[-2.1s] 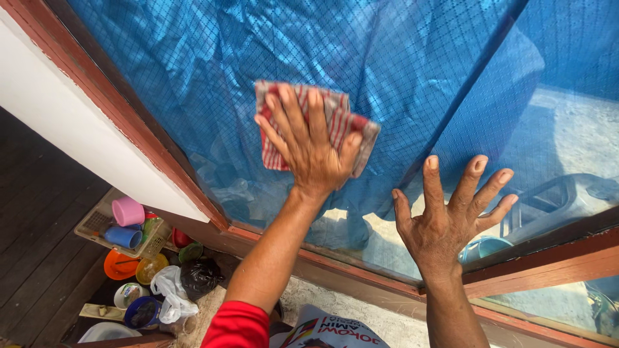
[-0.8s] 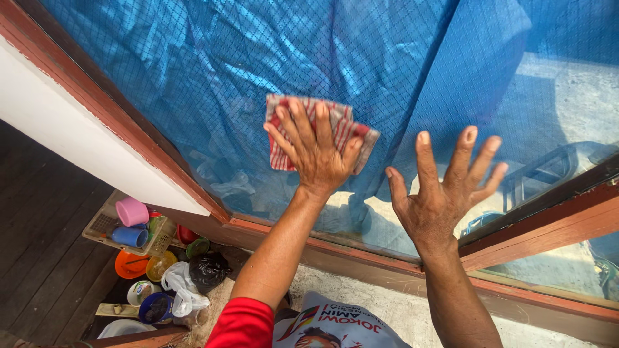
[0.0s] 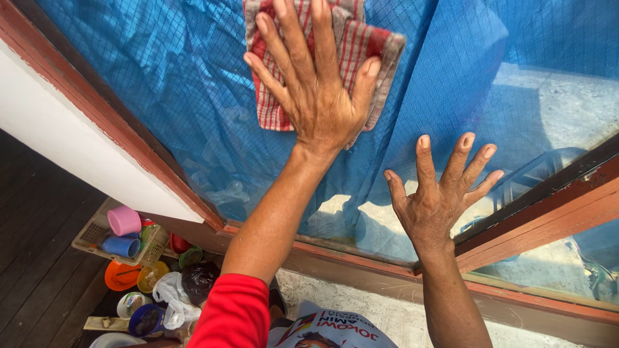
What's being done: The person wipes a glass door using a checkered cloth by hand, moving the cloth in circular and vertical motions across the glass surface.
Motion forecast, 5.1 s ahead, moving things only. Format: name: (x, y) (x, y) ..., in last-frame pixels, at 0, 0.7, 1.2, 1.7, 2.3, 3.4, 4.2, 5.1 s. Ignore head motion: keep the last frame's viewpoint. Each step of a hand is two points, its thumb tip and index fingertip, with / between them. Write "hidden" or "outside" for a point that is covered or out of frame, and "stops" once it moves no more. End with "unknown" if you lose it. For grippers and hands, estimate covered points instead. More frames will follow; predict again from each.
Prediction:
red and white checkered cloth: (319, 66) (323, 151) (340, 75) (335, 156) (363, 84) (368, 146) (384, 162) (408, 164)
left hand: (368, 68)/(318, 30) (361, 152)/(322, 123) (391, 75)/(344, 25) (372, 160)/(339, 135) (414, 90)/(374, 41) (311, 185)/(316, 131) (328, 149)/(317, 120) (347, 157)/(342, 130)
right hand: (387, 174)/(420, 140) (390, 176)/(419, 143) (391, 175)/(421, 142) (390, 175)/(421, 143) (391, 176)/(422, 144) (326, 147)/(352, 123) (336, 162)/(374, 138) (365, 160)/(414, 145)

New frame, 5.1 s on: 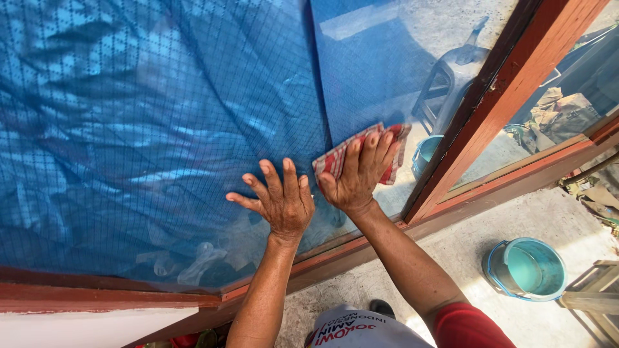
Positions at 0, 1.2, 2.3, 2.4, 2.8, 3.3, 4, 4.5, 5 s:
red and white checkered cloth: (362, 157) (397, 129) (466, 54) (464, 55) (452, 102) (431, 144) (419, 177) (452, 103) (437, 133)
left hand: (304, 178)/(286, 159) (314, 173)/(290, 157) (342, 168)/(327, 150) stops
right hand: (322, 173)/(358, 138) (347, 149)/(387, 108) (405, 80)/(469, 22) (407, 77)/(471, 20) (401, 126)/(454, 83) (392, 164)/(432, 133) (390, 189)/(421, 167) (401, 125)/(452, 84) (394, 152)/(434, 119)

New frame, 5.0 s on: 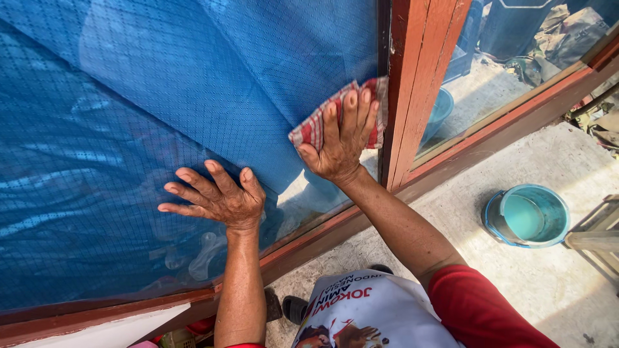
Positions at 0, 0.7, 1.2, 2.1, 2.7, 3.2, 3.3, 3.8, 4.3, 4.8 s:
red and white checkered cloth: (341, 119) (338, 127) (328, 99) (332, 110) (335, 117) (332, 70) (342, 100) (351, 127) (320, 36) (353, 141)
right hand: (301, 147)/(330, 106) (299, 150)/(327, 113) (281, 134)/(311, 85) (290, 130)/(322, 86) (288, 144)/(333, 94) (273, 100)/(339, 33) (296, 128)/(351, 76) (314, 139)/(356, 103) (265, 42)/outside (325, 150)/(363, 118)

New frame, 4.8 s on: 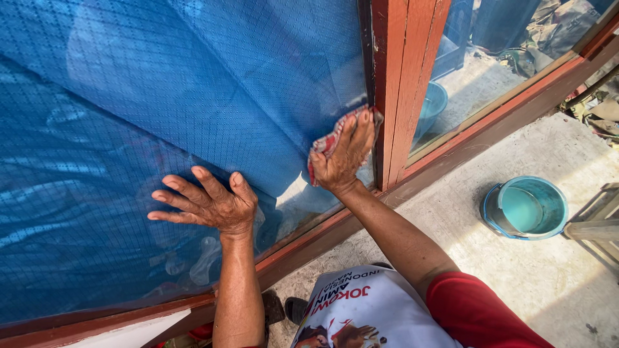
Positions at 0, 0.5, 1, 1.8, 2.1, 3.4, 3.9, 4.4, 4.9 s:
red and white checkered cloth: (344, 141) (332, 119) (335, 135) (338, 155) (311, 115) (279, 113) (245, 79) (297, 178) (216, 101)
left hand: (236, 178)/(196, 170) (235, 177)/(195, 169) (235, 177)/(195, 169) (234, 178)/(196, 169) (233, 175)/(196, 167) (233, 175)/(194, 166) (214, 190)/(179, 179) (194, 202)/(153, 198) (196, 199)/(158, 195)
right hand: (317, 152)/(353, 118) (295, 135)/(333, 94) unknown

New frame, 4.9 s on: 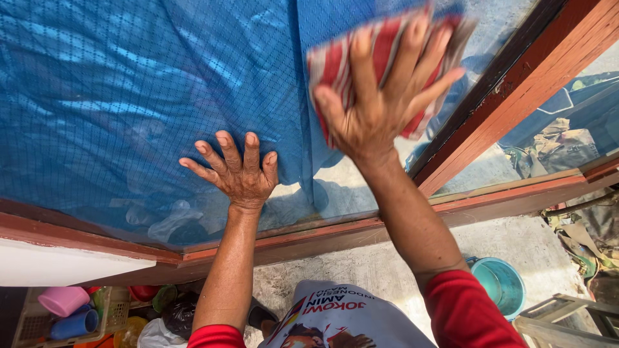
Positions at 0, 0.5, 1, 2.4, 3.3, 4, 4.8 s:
red and white checkered cloth: (382, 75) (370, 116) (345, 176) (316, 173) (305, 154) (285, 54) (279, 188)
left hand: (271, 155)/(251, 135) (270, 154)/(250, 135) (270, 156)/(250, 137) (224, 165)/(206, 145) (222, 166)/(205, 146) stops
right hand: (317, 88)/(360, 32) (318, 130)/(350, 84) (313, 184)/(327, 164) (288, 178)/(309, 161) (277, 164)/(301, 142) (243, 54)/(282, 1) (259, 192)/(271, 176)

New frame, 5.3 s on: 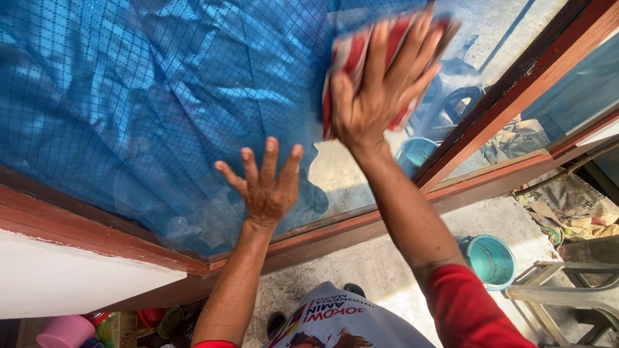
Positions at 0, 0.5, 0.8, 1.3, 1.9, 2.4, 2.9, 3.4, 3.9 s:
red and white checkered cloth: (385, 73) (350, 138) (332, 182) (363, 85) (337, 162) (360, 68) (358, 133) (340, 180) (374, 81)
left hand: (295, 158)/(296, 145) (264, 163)/(253, 145) stops
right hand: (339, 75)/(380, 29) (322, 146)/(345, 117) (310, 186)/(326, 170) (323, 88)/(357, 49) (309, 170)/(329, 144) (315, 64)/(352, 21) (325, 142)/(360, 112) (326, 180)/(358, 167) (338, 59)/(360, 26)

